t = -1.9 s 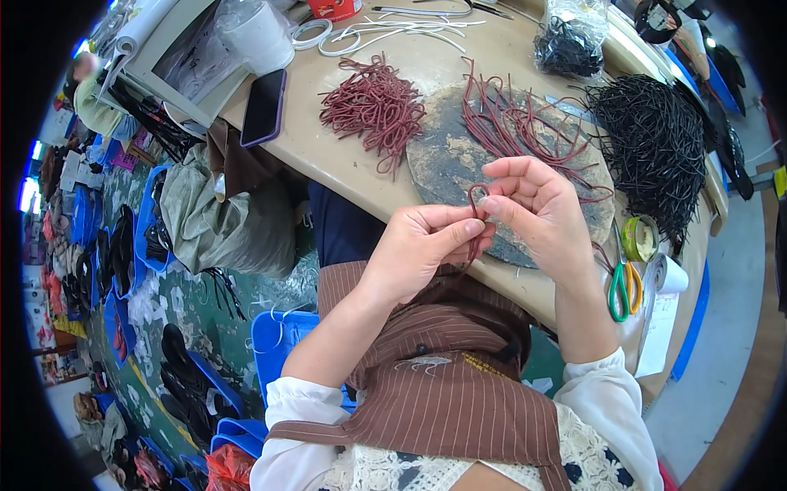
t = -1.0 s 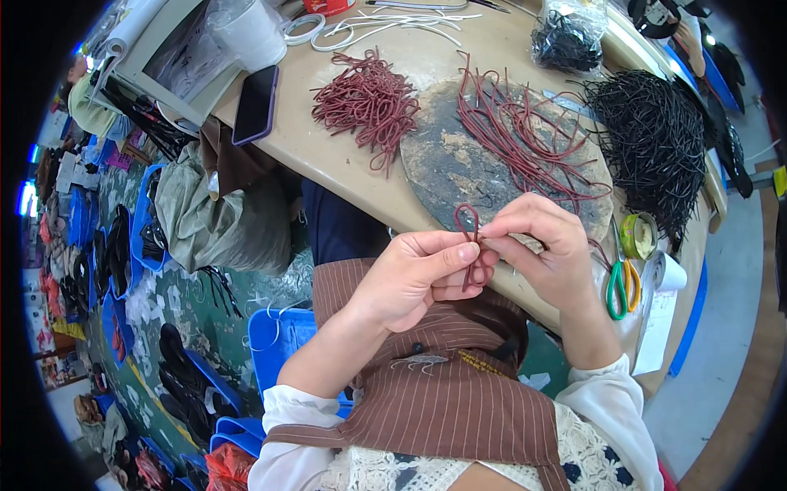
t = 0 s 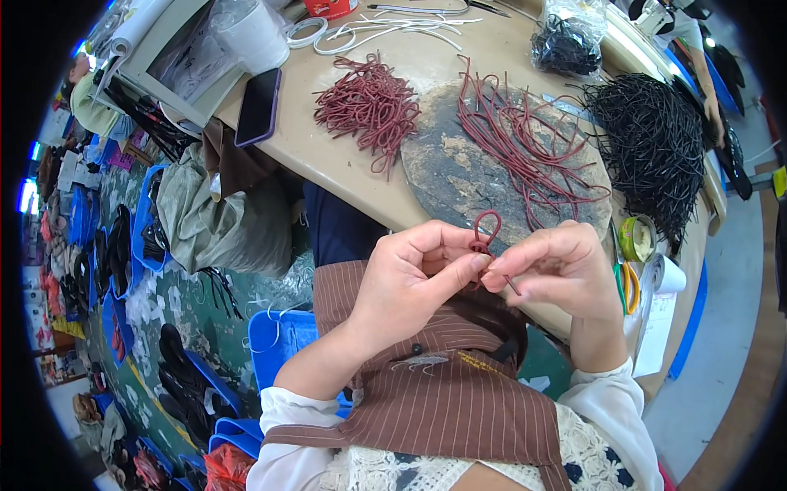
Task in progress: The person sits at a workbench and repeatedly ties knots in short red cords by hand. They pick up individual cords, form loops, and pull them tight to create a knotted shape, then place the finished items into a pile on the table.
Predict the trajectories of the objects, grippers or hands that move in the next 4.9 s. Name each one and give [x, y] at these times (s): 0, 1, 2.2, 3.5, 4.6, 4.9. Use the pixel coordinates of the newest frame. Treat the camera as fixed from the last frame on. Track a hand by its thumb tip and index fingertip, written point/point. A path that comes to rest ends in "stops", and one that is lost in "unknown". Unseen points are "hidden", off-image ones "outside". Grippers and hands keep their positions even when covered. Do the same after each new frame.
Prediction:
short red cord: [482, 245] [473, 238] [471, 242] [490, 253] [491, 231] [494, 231]
left hand: [476, 260]/[482, 236] [456, 243]/[475, 241] [447, 225]/[461, 223] [485, 239]/[495, 245] [461, 228]/[466, 232] [456, 232]/[467, 234]
right hand: [509, 294]/[500, 266] [476, 262]/[496, 256] [487, 262]/[474, 253] [528, 226]/[516, 226] [495, 233]/[513, 214] [501, 235]/[515, 215]

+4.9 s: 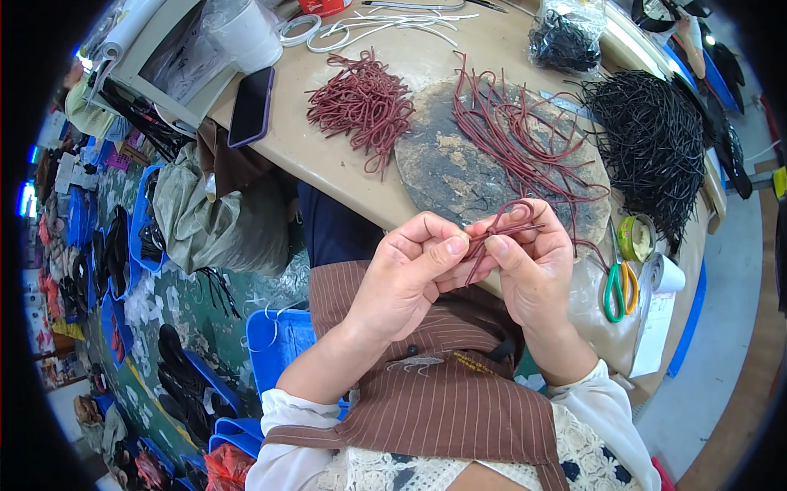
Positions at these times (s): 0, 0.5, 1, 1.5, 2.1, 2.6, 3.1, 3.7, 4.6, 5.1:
short red cord: [489, 232] [426, 156] [354, 157] stops
short red cord: hidden hidden [526, 205] [521, 205] [482, 189] [481, 223] [438, 223] [475, 232] [487, 255] [493, 250]
left hand: [450, 235]/[461, 237] [401, 155]/[404, 145] [493, 234]/[504, 219] [493, 208]/[513, 179] [456, 201]/[469, 188] [475, 210]/[483, 198] [426, 198]/[432, 190] [466, 235]/[477, 229] [481, 270]/[466, 184] [487, 257]/[490, 229]
right hand: [496, 238]/[511, 217] [529, 226]/[534, 202] [529, 214]/[537, 207] [537, 220]/[523, 211] [496, 185]/[487, 176] [489, 188]/[482, 181] [474, 284]/[462, 236] [489, 235]/[495, 221] [516, 276]/[513, 266] [505, 290]/[502, 277]

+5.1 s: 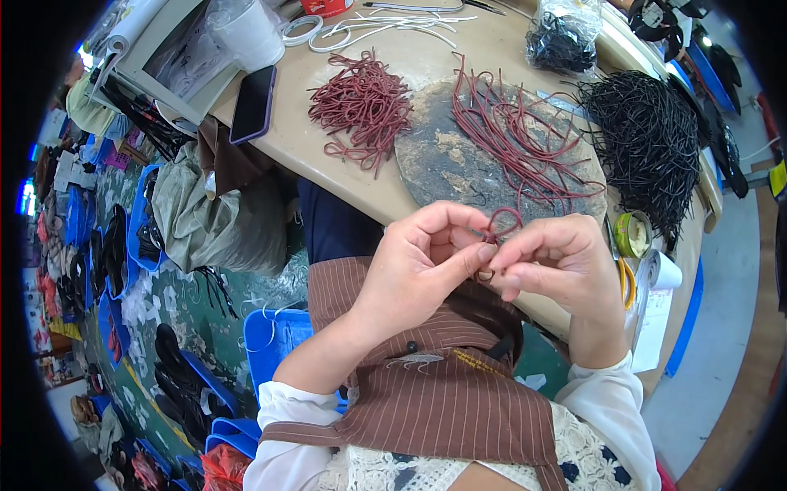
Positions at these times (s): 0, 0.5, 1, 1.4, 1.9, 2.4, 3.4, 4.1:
short red cord: [492, 239] [481, 225] [484, 231] [495, 228] [494, 219] [504, 220] [481, 215] [491, 260]
left hand: [487, 247]/[489, 220] [465, 225]/[473, 225] [470, 235]/[483, 237] [468, 217]/[485, 215] [462, 197]/[468, 203] [466, 201]/[481, 191] [490, 231]/[487, 217] [487, 246]/[491, 259]
right hand: [504, 278]/[501, 265] [481, 240]/[492, 242] [484, 253]/[510, 233] [485, 249]/[508, 223] [505, 234]/[506, 231] [512, 233]/[508, 224] [500, 226]/[499, 220] [512, 241]/[506, 234]

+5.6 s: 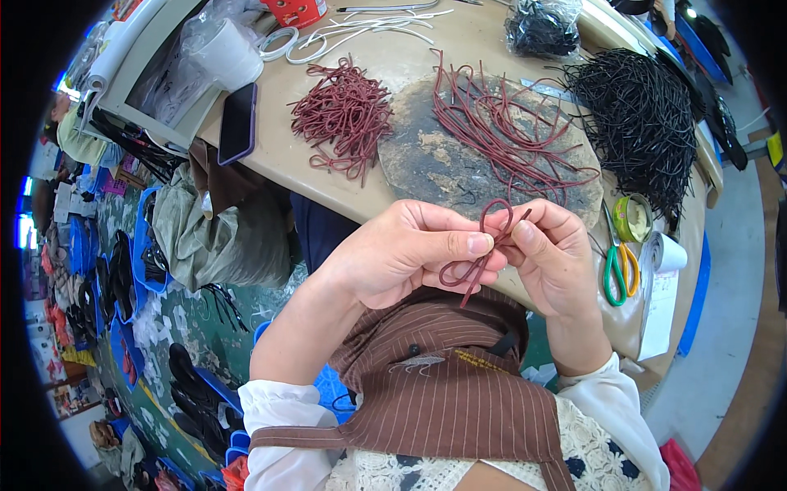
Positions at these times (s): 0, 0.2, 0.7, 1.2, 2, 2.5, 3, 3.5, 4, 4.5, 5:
short red cord: [487, 252] [486, 251] [482, 228] [465, 209] [394, 129] stops
short red cord: hidden hidden hidden hidden [500, 213] [472, 229] [470, 227] [430, 210] [468, 228] [459, 229] [459, 253]
left hand: [480, 236]/[487, 248] [481, 234]/[489, 245] [461, 223]/[466, 223] [438, 207]/[438, 205] [472, 216]/[484, 201] [449, 199]/[465, 189] [461, 206]/[470, 193] [411, 187]/[419, 177] [463, 238]/[475, 232] [458, 241]/[455, 205] [451, 272]/[410, 181]
right hand: [526, 223]/[509, 221] [527, 223]/[511, 222] [497, 225]/[503, 214] [495, 221]/[504, 193] [511, 224]/[505, 210] [477, 182]/[468, 171] [467, 180]/[469, 173] [470, 247]/[461, 237] [492, 224]/[490, 212] [517, 224]/[519, 210] [481, 269]/[476, 259]

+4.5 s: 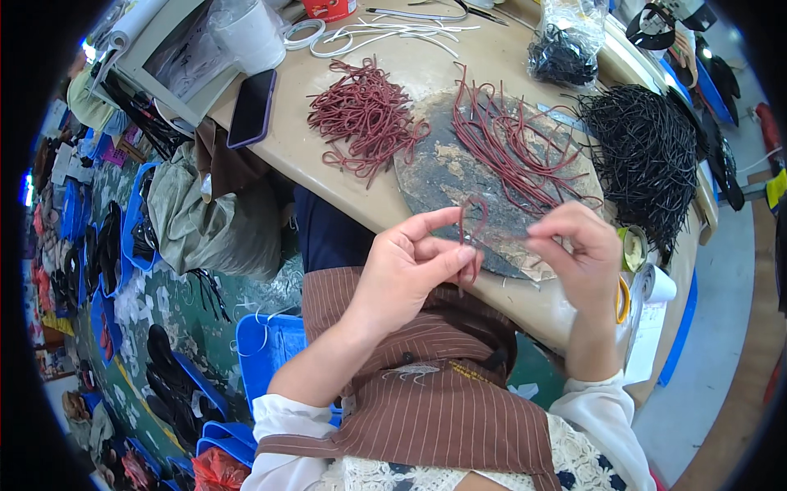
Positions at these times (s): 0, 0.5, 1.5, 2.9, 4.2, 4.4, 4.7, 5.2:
short red cord: [471, 242] [469, 265] [450, 249] [471, 249] [480, 235] [476, 242] [479, 244] [482, 253]
left hand: [469, 253]/[467, 218] [461, 282]/[428, 189] [436, 250]/[450, 250] [435, 225]/[439, 227] [459, 241]/[464, 233] [457, 253]/[462, 240] [456, 254]/[460, 244] [481, 250]/[486, 245]
right hand: [527, 242]/[532, 229] [488, 283]/[484, 273] [455, 268]/[470, 265] [480, 257]/[484, 257] [484, 248]/[500, 183] [481, 251]/[494, 186] [482, 250]/[488, 191] [506, 227]/[480, 220]

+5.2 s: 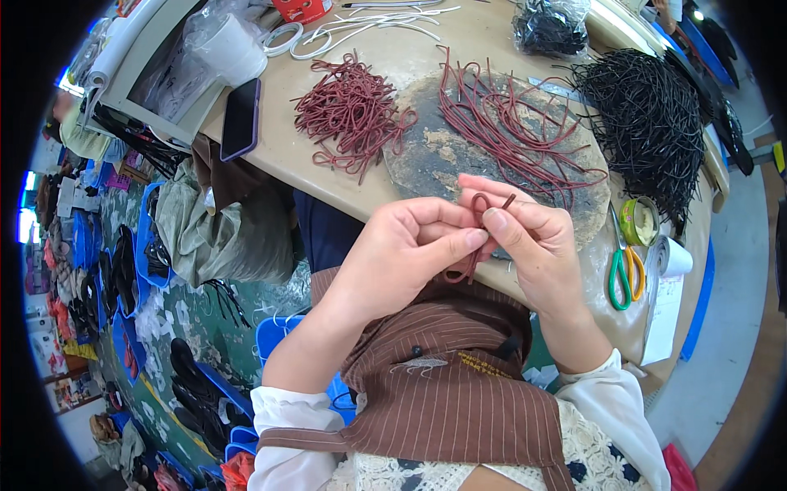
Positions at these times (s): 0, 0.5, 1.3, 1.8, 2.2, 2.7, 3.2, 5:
short red cord: [476, 242] [475, 249] [487, 273] [486, 267] hidden hidden hidden hidden
short red cord: hidden hidden hidden hidden hidden [500, 222] [471, 214] [505, 267]
left hand: [474, 239]/[481, 232] [476, 235]/[479, 235] [481, 261]/[484, 260] [480, 256]/[482, 255] [365, 117]/[358, 95] [464, 226]/[484, 206] [457, 190]/[469, 186] [480, 302]/[473, 221]
right hand: [498, 212]/[472, 207] [496, 226]/[491, 219] [523, 243]/[504, 242] [524, 238]/[503, 238] [531, 196]/[532, 177] [519, 236]/[511, 217] [495, 189]/[484, 182] [525, 238]/[522, 222]

